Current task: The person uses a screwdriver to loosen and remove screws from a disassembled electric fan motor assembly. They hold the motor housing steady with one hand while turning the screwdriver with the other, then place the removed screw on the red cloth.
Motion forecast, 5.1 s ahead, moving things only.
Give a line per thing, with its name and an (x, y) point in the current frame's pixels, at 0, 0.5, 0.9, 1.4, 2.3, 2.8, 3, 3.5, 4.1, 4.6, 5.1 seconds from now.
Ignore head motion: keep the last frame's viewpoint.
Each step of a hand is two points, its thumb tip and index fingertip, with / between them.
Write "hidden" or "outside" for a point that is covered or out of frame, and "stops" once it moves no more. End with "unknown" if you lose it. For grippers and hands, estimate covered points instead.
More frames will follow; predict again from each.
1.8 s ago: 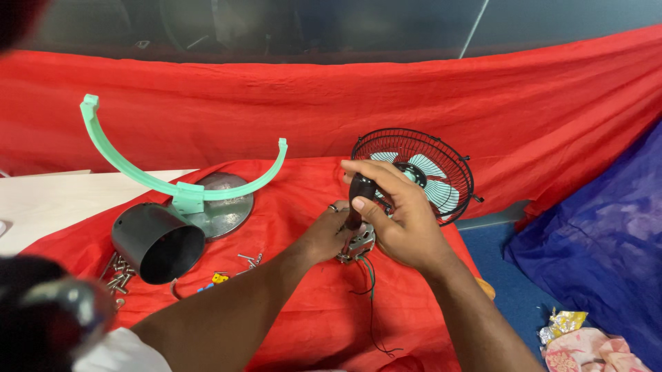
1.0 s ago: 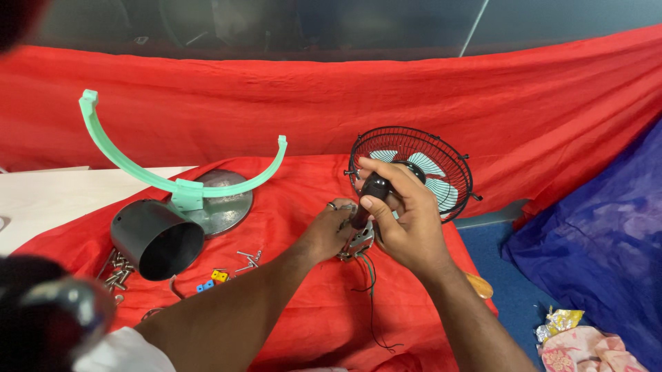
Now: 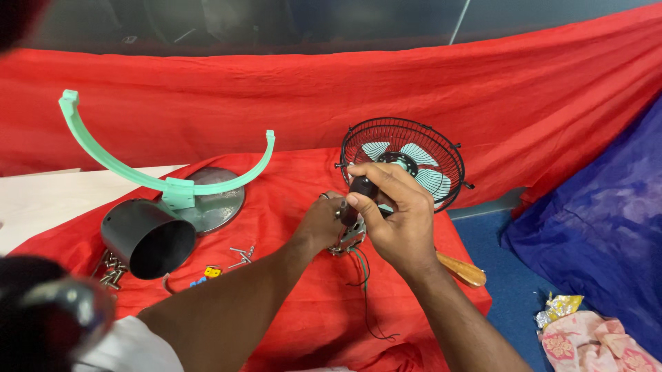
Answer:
black-handled screwdriver: (356, 200) (361, 202) (364, 200) (366, 203) (365, 197) (369, 202) (367, 197) (369, 201) (363, 208) (371, 204) (367, 204)
left hand: (358, 218)/(353, 216) (356, 210)/(355, 202) (353, 211)/(353, 198) (352, 209)/(346, 197) (349, 211)/(347, 201) (354, 208)/(346, 200) (350, 211)/(348, 204) (350, 209)/(347, 200) (361, 225)/(346, 203) (354, 210)/(341, 203) (351, 211)/(347, 206)
right hand: (349, 193)/(351, 166) (349, 197)/(359, 168) (358, 186)/(360, 160) (348, 198)/(363, 164) (364, 191)/(363, 152) (352, 191)/(367, 165) (366, 191)/(362, 153) (367, 184)/(368, 157) (358, 202)/(360, 175) (359, 195)/(378, 162) (353, 192)/(364, 161)

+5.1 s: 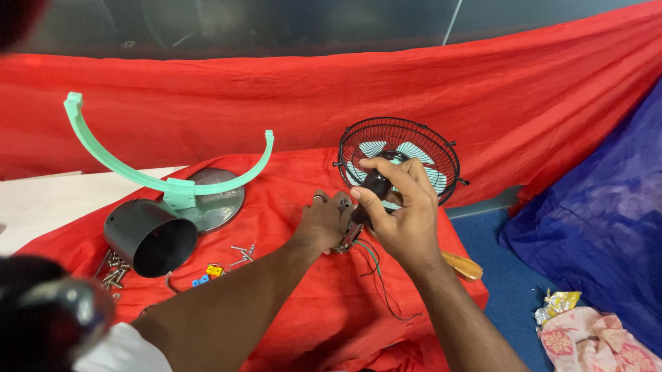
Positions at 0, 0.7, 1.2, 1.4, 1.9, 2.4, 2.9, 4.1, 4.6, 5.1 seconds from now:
left hand: (350, 210)/(347, 205) (351, 226)/(342, 209) (352, 217)/(331, 207) (349, 212)/(339, 206) (356, 213)/(333, 209) (353, 216)/(336, 214) (355, 217)/(304, 197) (353, 214)/(327, 215) (355, 225)/(328, 216) (349, 222)/(327, 215)
right hand: (353, 189)/(363, 158) (345, 202)/(354, 178) (368, 192)/(367, 165) (358, 195)/(365, 170) (365, 194)/(368, 165) (370, 191)/(363, 160) (357, 192)/(370, 161) (358, 196)/(365, 168) (366, 202)/(356, 165) (349, 198)/(357, 169)

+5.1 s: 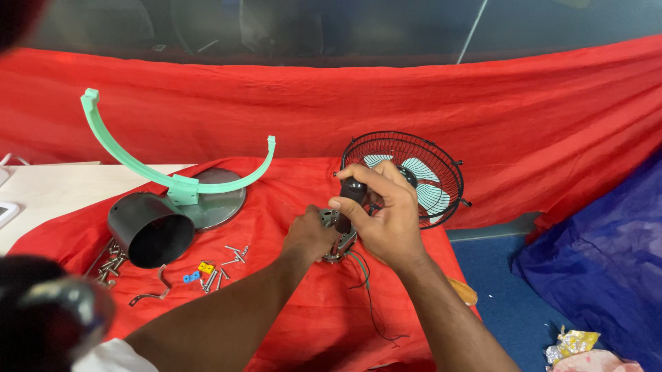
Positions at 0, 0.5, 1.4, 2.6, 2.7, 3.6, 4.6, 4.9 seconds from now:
left hand: (341, 230)/(321, 221) (346, 225)/(321, 220) (349, 222)/(316, 221) (347, 223)/(329, 219) stops
right hand: (332, 204)/(343, 175) (340, 213)/(338, 178) (346, 203)/(353, 171) (341, 206)/(345, 170) (345, 201)/(351, 170) (351, 188)/(362, 161) (337, 190)/(348, 168) (349, 188)/(350, 157)

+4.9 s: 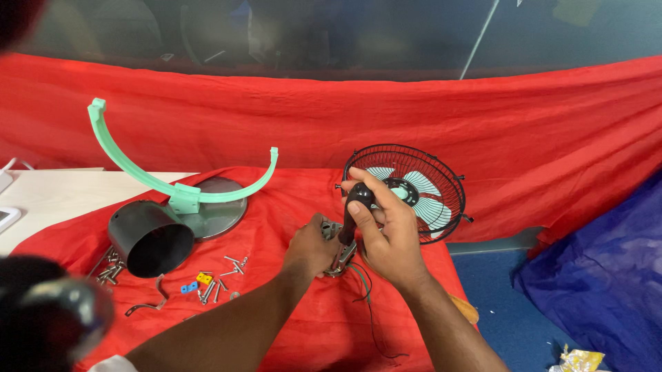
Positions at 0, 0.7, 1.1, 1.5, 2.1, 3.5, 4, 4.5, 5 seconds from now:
black-handled screwdriver: (354, 212) (351, 218) (353, 216) (356, 221) (360, 224) (352, 218) (359, 217) (361, 222) (364, 220)
right hand: (353, 204)/(353, 173) (340, 215)/(346, 182) (354, 220)/(355, 178) (339, 216)/(350, 190) (340, 217)/(348, 189) (340, 221)/(345, 177) (353, 218)/(363, 172) (352, 225)/(364, 186) (357, 219)/(365, 176)

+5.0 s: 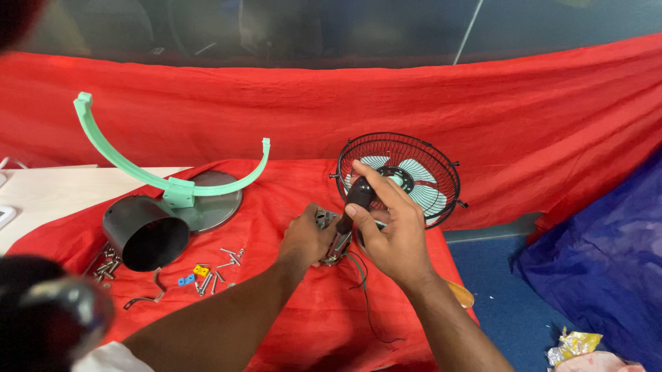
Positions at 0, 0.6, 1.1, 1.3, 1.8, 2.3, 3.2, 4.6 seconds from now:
black-handled screwdriver: (354, 207) (345, 207) (353, 204) (353, 207) (329, 220) (336, 226) (341, 209) (350, 216)
left hand: (342, 218)/(324, 221) (340, 225)/(324, 222) (341, 218)/(324, 222) (340, 216)/(325, 220) (336, 230)/(325, 217) (338, 228)/(327, 216) (340, 225)/(324, 221) (336, 221)/(324, 221)
right hand: (348, 207)/(355, 163) (336, 211)/(340, 168) (345, 206)/(359, 162) (337, 208)/(357, 173) (309, 224)/(320, 190) (318, 226)/(325, 195) (336, 217)/(339, 173) (335, 219)/(348, 182)

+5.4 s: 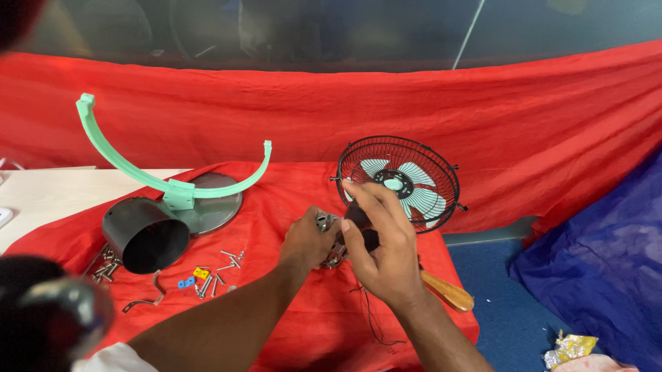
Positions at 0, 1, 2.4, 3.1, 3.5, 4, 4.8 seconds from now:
black-handled screwdriver: (353, 219) (355, 224) (399, 250) (365, 261) (350, 260) stops
long silver screw: hidden hidden hidden hidden (226, 245) (237, 230) (303, 232)
left hand: (341, 223)/(324, 226) (338, 227)/(325, 220) (306, 227)/(291, 207) (230, 256)/(224, 241) (215, 248)/(221, 241) (232, 233)/(233, 233) (299, 225)/(300, 227)
right hand: (346, 221)/(347, 184) (329, 223)/(340, 189) (396, 237)/(412, 209) (354, 258)/(368, 227) (333, 267)/(346, 236) stops

